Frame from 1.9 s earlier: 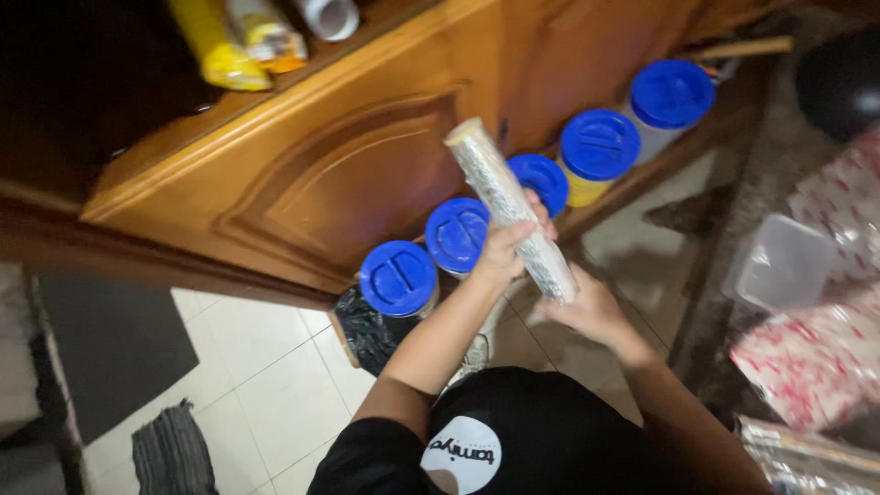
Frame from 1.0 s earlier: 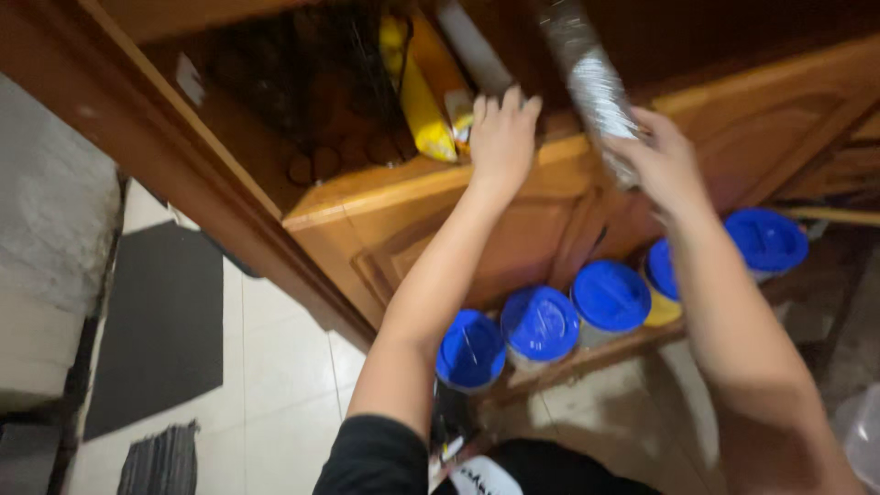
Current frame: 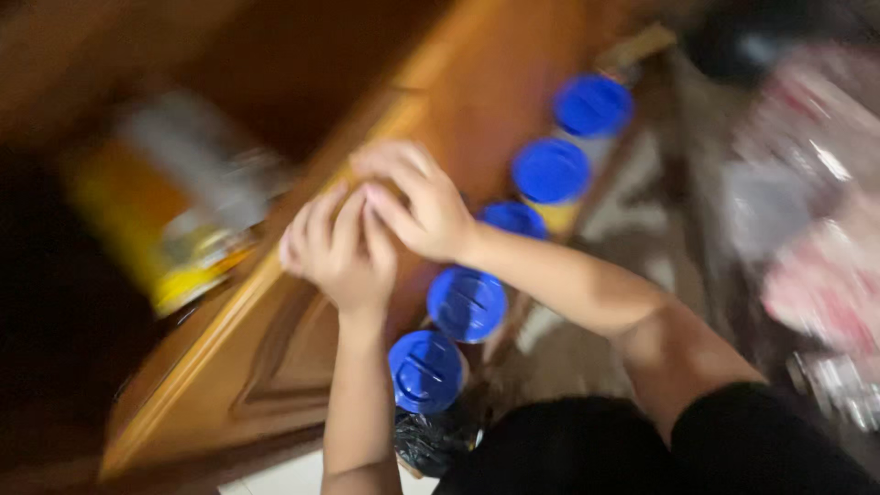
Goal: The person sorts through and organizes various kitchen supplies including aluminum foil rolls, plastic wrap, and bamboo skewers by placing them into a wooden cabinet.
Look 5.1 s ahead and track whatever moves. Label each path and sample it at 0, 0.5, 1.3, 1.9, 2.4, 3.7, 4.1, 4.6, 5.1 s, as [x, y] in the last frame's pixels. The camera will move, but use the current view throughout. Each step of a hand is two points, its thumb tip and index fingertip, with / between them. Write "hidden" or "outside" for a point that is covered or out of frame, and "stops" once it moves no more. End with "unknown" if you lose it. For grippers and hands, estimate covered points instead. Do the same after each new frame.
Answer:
smooth shiny aluminum foil roll: outside outside outside outside [716, 287] [612, 238] [630, 234] [700, 204] [640, 213]
left hand: [371, 211]/[364, 196] [610, 308]/[613, 304] [686, 374]/[686, 372] [721, 359]/[724, 359] [693, 270]/[723, 264] [606, 222]/[621, 215] [634, 251]/[636, 226] [605, 255]/[599, 236] [590, 250]/[593, 243]
right hand: [380, 193]/[372, 176] [770, 411]/[763, 417] [812, 388]/[793, 378] [805, 446]/[799, 455] [802, 430]/[803, 423] [682, 353]/[689, 339] [670, 399]/[667, 334] [780, 392]/[750, 365] [671, 372]/[695, 357]

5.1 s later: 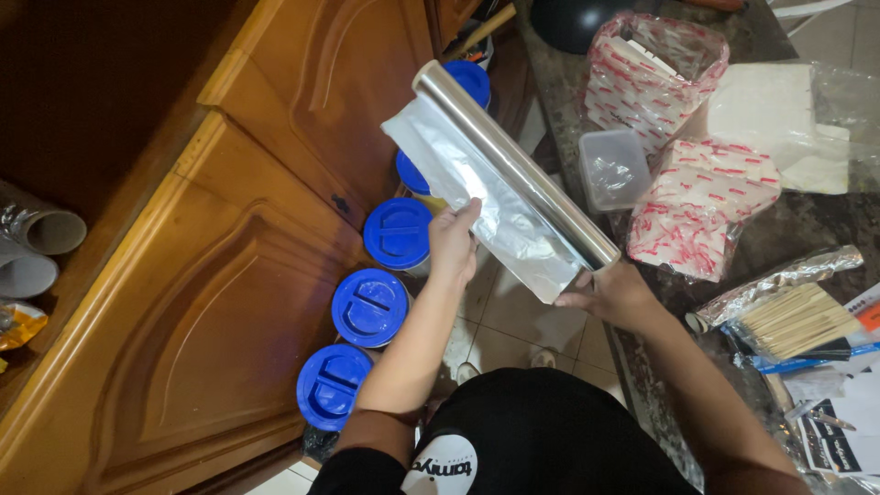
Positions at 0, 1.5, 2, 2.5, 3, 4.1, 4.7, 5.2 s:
smooth shiny aluminum foil roll: [517, 165] [390, 196] [306, 255] [255, 290] [132, 241] [23, 294] hidden hidden
left hand: [475, 202]/[479, 197] [384, 199]/[382, 171] [297, 262]/[293, 221] [265, 280]/[249, 254] [115, 301]/[63, 302] [258, 312]/[250, 311] [585, 319]/[590, 312] [589, 335]/[592, 332]
right hand: [562, 302]/[581, 286] [505, 287]/[483, 246] [452, 223]/[415, 238] [369, 306]/[352, 267] [291, 267]/[269, 222] [404, 261]/[397, 254] [690, 345]/[695, 335] [724, 346]/[718, 341]

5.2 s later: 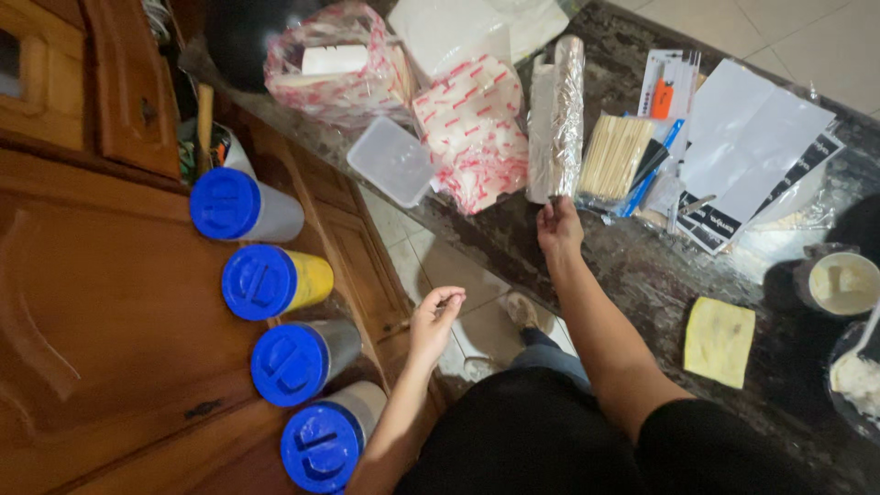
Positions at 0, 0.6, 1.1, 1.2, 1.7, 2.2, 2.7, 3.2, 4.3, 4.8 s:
loosely wound crinkled aluminum foil roll: [564, 120] [367, 215] [346, 335] [345, 364] [349, 359] [321, 243] [280, 246] [263, 281] [344, 333] [343, 286]
left hand: [458, 298]/[461, 291] [387, 239]/[369, 201] [329, 288]/[311, 250] [316, 288]/[298, 257] [266, 308]/[255, 295] [284, 295]/[283, 288] [270, 320]/[279, 310] [300, 315]/[298, 292] [342, 355]/[334, 323] [267, 365]/[211, 367]
right hand: [570, 192]/[564, 192] [509, 266]/[500, 276] [476, 287]/[466, 295] [470, 298]/[461, 306] [462, 306]/[456, 317] [459, 235]/[451, 252] [428, 229]/[418, 241] [404, 262]/[405, 274] [377, 324]/[339, 313] [380, 292]/[342, 275]

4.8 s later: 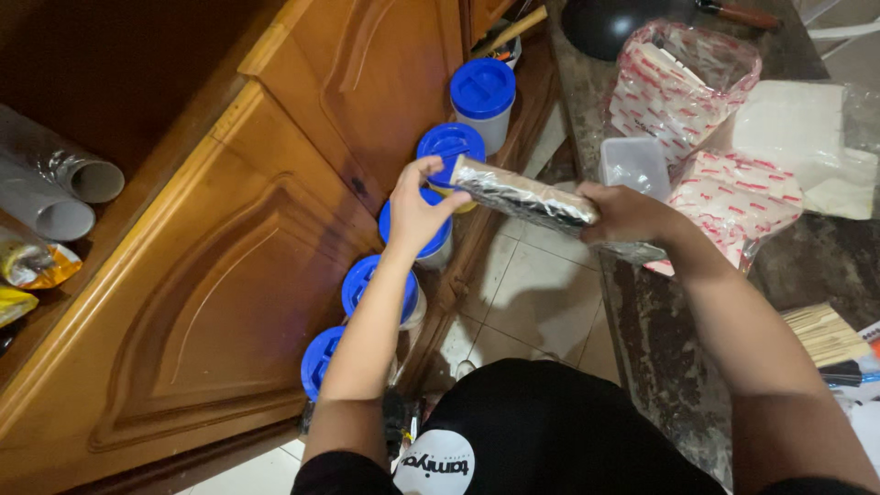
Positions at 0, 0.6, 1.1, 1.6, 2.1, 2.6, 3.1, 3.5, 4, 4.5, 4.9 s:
loosely wound crinkled aluminum foil roll: [557, 209] [573, 205] [574, 198] [572, 172] [569, 181] [574, 190] [570, 174] [583, 167] [584, 153] [595, 162] [594, 159]
left hand: [468, 199]/[442, 161] [480, 182]/[472, 175] [498, 189]/[486, 167] [482, 167]/[474, 152] [481, 178]/[474, 153] [490, 190]/[486, 162] [475, 178]/[470, 151] [468, 166]/[456, 146] [469, 163]/[462, 139] [478, 173]/[474, 154] [483, 173]/[474, 146]
right hand: [586, 239]/[567, 202] [590, 228]/[590, 193] [591, 226]/[592, 190] [649, 187]/[651, 157] [664, 232]/[654, 196] [668, 248]/[650, 214] [670, 219]/[672, 181] [693, 212]/[689, 167] [687, 183]/[708, 130] [696, 184]/[715, 139] [705, 177]/[742, 149]

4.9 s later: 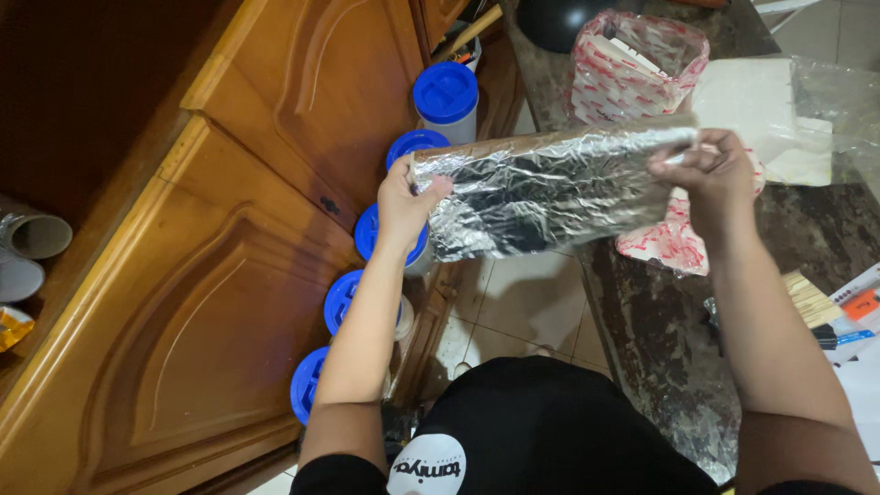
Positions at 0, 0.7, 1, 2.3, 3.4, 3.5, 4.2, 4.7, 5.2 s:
left hand: [448, 182]/[436, 157] [420, 171]/[406, 149] [422, 181]/[413, 159] [406, 161]/[418, 166] [455, 180]/[441, 155] [451, 178]/[437, 148] [432, 177]/[421, 145] [432, 177]/[423, 165] [434, 183]/[421, 155]
right hand: [662, 166]/[694, 134] [645, 173]/[662, 139] [663, 165]/[671, 148] [667, 158]/[668, 146] [684, 156]/[681, 146] [683, 160]/[679, 144] [661, 162]/[682, 136] [655, 174]/[663, 141] [691, 150]/[659, 154]

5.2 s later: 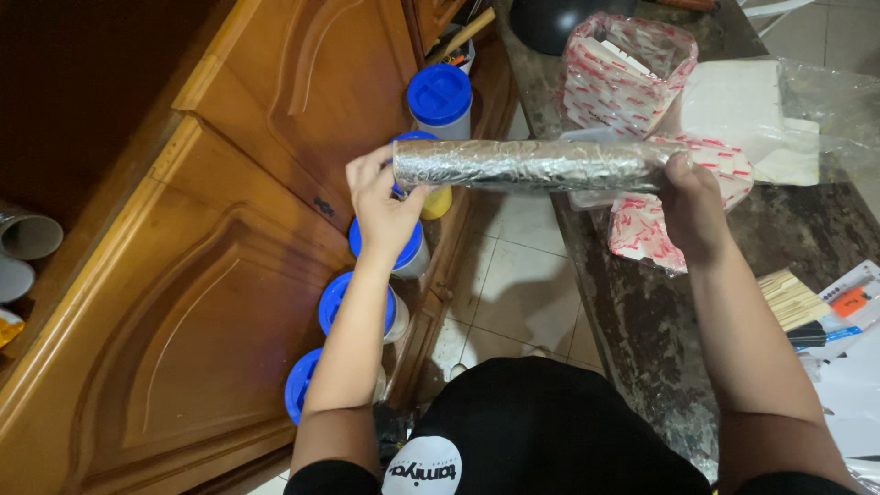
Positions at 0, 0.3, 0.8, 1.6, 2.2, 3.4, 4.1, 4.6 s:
loosely wound crinkled aluminum foil roll: [539, 165] [548, 177] [551, 184] [547, 183] [465, 201] [440, 214] [422, 208] [405, 187]
left hand: [427, 187]/[414, 159] [432, 191]/[425, 168] [448, 203]/[439, 180] [436, 190]/[433, 178] [426, 193]/[428, 159] [352, 181]/[362, 160] [350, 167]/[367, 158] [395, 170]/[407, 163]
right hand: [681, 154]/[649, 158] [678, 161]/[651, 161] [665, 176]/[647, 162] [643, 194]/[638, 176] [586, 215]/[560, 222] [558, 269]/[536, 265] [536, 288]/[502, 274] [493, 303]/[486, 263]

